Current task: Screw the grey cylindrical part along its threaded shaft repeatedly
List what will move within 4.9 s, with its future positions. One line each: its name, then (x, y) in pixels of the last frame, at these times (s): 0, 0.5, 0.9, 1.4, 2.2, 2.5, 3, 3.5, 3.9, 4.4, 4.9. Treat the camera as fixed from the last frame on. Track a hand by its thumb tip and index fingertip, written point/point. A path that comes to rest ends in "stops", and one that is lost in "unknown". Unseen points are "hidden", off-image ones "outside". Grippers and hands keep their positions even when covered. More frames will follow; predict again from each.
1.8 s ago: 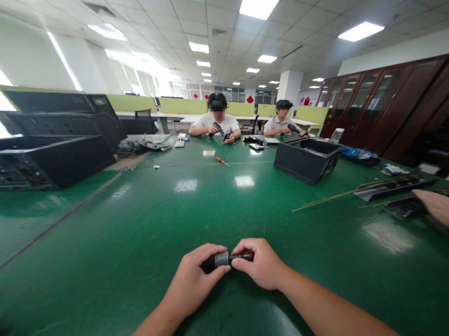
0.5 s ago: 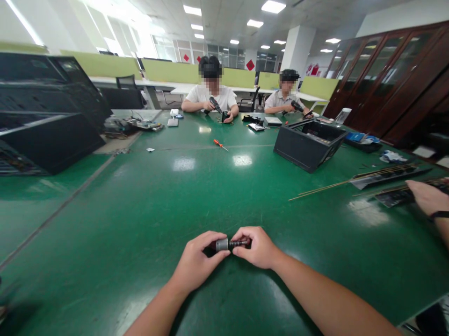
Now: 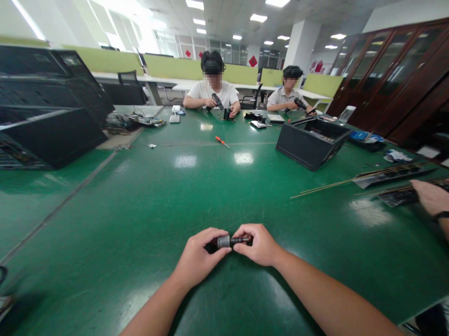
left hand: (228, 247)/(229, 237) (228, 247)/(229, 237) (228, 247)/(228, 237) (227, 247)/(227, 237) (226, 246)/(225, 236) (225, 246)/(224, 235) (224, 245)/(223, 235) stops

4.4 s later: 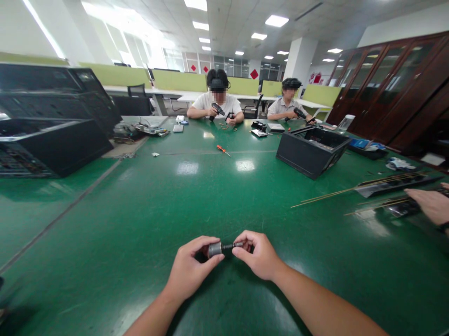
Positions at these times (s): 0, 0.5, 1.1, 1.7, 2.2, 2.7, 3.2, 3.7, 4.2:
grey cylindrical part with black shaft: (215, 249) (215, 249) (214, 249) (213, 250) (212, 249) (210, 247) (162, 258) hidden hidden
small metal spring: (239, 245) (240, 244) (240, 243) (241, 244) (241, 243) (241, 240) (252, 227) (251, 231) (244, 297)
left hand: (221, 254)/(220, 244) (221, 255)/(220, 244) (220, 254)/(219, 244) (220, 253)/(218, 244) (218, 254)/(217, 244) (217, 251)/(215, 241) (186, 254)/(178, 232) unknown
right hand: (234, 251)/(235, 249) (235, 252)/(236, 249) (235, 250)/(237, 248) (236, 249)/(237, 247) (236, 249)/(238, 247) (236, 247)/(238, 241) (241, 234)/(247, 225) (241, 239)/(245, 228) (254, 324)/(236, 300)

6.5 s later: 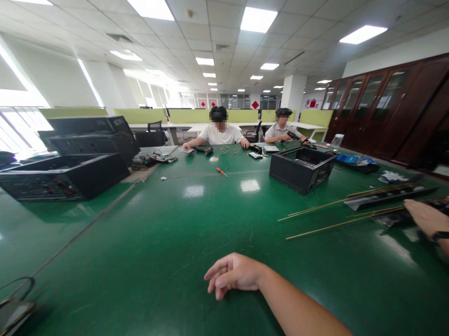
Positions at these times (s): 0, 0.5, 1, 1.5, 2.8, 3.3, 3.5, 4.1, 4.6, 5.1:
grey cylindrical part with black shaft: hidden hidden (163, 278) (211, 250) (216, 252) stops
right hand: (216, 289)/(206, 281) (215, 290)/(206, 283) (221, 267)/(214, 247) (228, 258)/(228, 231) (225, 254)/(225, 253) stops

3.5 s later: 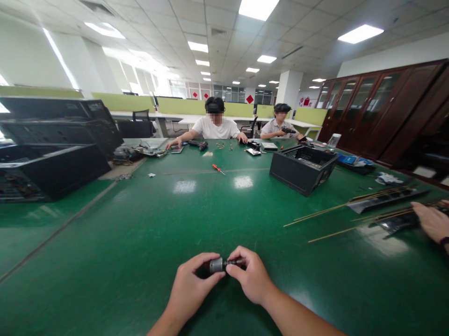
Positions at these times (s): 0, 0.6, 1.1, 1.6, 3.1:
right hand: (229, 267)/(229, 266) (230, 267)/(230, 265) (229, 265)/(229, 264) (230, 265)/(230, 263) (233, 260)/(234, 258)

